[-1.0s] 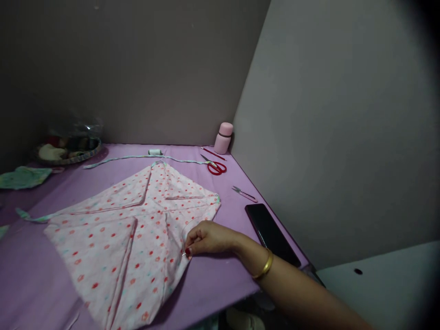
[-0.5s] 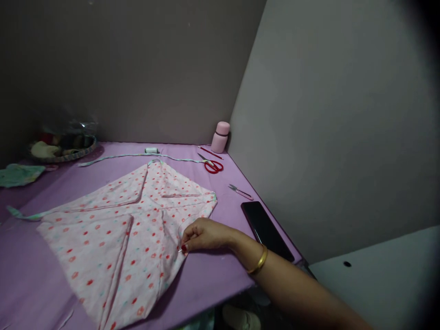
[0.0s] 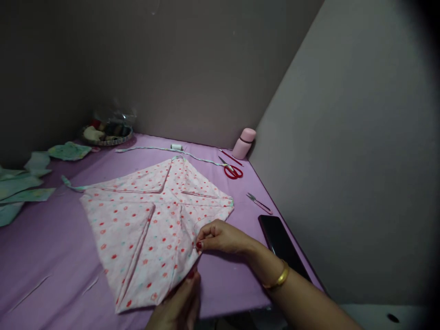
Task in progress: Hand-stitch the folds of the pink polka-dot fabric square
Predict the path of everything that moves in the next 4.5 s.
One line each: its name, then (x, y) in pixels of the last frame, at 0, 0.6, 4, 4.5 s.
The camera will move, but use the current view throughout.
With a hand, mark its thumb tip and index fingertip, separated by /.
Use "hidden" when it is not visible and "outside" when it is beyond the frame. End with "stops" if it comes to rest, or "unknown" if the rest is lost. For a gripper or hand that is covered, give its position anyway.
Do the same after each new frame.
sewing needle with white thread: (196, 247) (198, 246) (190, 255) (197, 253)
right hand: (196, 248)/(197, 251) (199, 247)/(198, 250) (201, 254)/(201, 261) (201, 252)/(197, 258)

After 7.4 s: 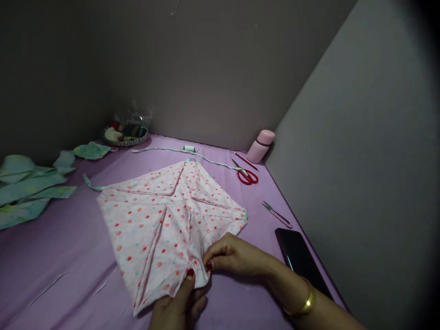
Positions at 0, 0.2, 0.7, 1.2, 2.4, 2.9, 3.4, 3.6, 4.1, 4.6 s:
sewing needle with white thread: (203, 267) (201, 268) (201, 268) (201, 269) (200, 267) (199, 264) (184, 271) (185, 270) (189, 260) hidden
left hand: (201, 281)/(196, 271) (197, 272)/(202, 275) (192, 273)/(193, 271) (198, 278)/(196, 279) (195, 273)/(190, 265) (196, 270)/(192, 261) (201, 294)/(202, 279) (202, 293)/(204, 278) (197, 273)/(197, 260) (196, 279)/(193, 261)
right hand: (207, 268)/(200, 275) (204, 269)/(199, 277) (203, 271)/(200, 278) (212, 271)/(203, 281) (200, 269)/(200, 276) (204, 267)/(200, 264) (185, 279)/(188, 275) (185, 275)/(188, 273) (194, 263)/(193, 270) unknown

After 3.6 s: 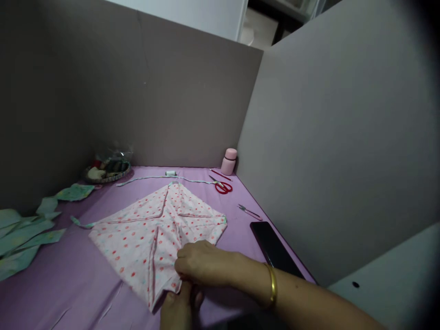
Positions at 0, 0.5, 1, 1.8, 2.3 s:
sewing needle with white thread: (181, 267) (181, 241) (283, 40) (298, 32) (231, 211)
left hand: (199, 293)/(199, 281) (192, 273)/(191, 264) (192, 279)/(188, 268) (190, 282)/(189, 272) (190, 282)/(189, 273)
right hand: (182, 276)/(185, 274) (184, 241)/(184, 247) (284, 43)/(276, 53) (320, 13)/(306, 36) (228, 196)/(229, 196)

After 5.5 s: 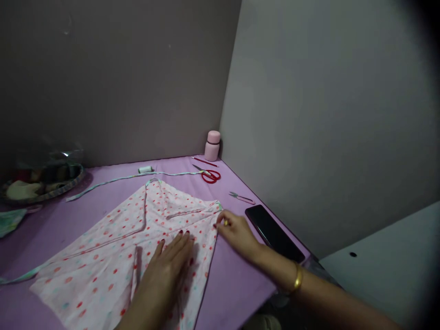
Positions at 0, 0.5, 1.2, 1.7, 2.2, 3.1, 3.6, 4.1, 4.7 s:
pink polka-dot fabric square: (140, 250) (140, 250) (139, 252) (138, 249) (141, 245) (140, 243) (145, 239) (149, 236) (154, 233)
sewing needle with white thread: (215, 225) (211, 252) (333, 89) outside (245, 18) (185, 201) (182, 203) (181, 206) (184, 202)
right hand: (217, 226)/(217, 224) (214, 259)/(214, 256) (334, 89)/(341, 95) outside (251, 25)/(241, 33) (187, 201)/(184, 205) (187, 203)/(184, 207) (184, 207)/(182, 210) (187, 202)/(185, 206)

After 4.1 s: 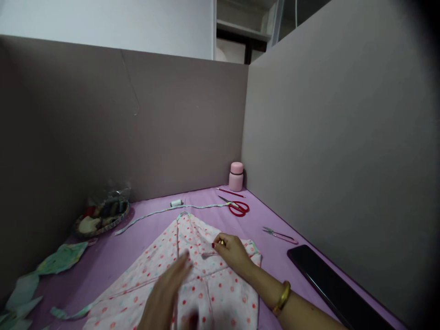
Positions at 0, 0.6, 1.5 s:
sewing needle with white thread: (212, 244) (216, 239) (228, 225)
right hand: (216, 246)/(214, 249) (219, 240)/(217, 244) (231, 226)/(228, 229)

